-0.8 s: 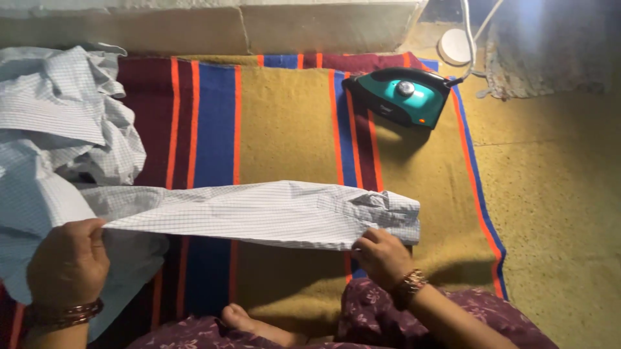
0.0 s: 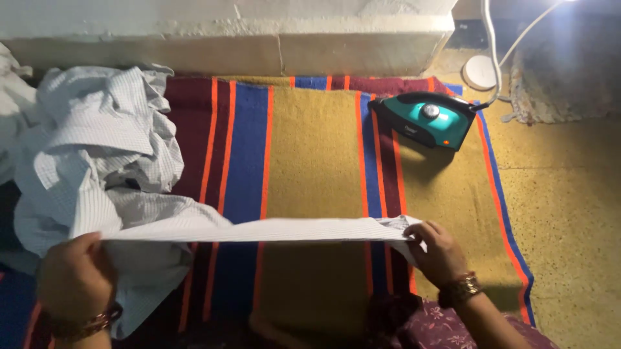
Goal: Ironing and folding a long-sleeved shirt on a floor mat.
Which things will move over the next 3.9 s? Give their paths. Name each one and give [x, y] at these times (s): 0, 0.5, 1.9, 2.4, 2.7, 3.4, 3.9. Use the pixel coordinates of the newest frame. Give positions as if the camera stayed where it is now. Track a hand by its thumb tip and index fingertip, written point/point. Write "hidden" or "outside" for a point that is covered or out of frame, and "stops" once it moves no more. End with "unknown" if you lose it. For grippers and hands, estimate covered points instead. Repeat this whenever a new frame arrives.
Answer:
white checked long-sleeved shirt: [141, 208] [142, 250] [187, 180] [87, 218] outside [188, 194] [239, 201]
left hand: [95, 247]/[91, 244] [61, 240]/[53, 233] [134, 176]/[149, 170] outside outside [177, 146]/[167, 144] [242, 138]/[242, 124]
right hand: [407, 242]/[409, 238] [473, 276]/[464, 265] [515, 200]/[515, 195] [475, 226]/[469, 211] [506, 155]/[504, 153] [497, 245]/[493, 242] [449, 239]/[447, 221]

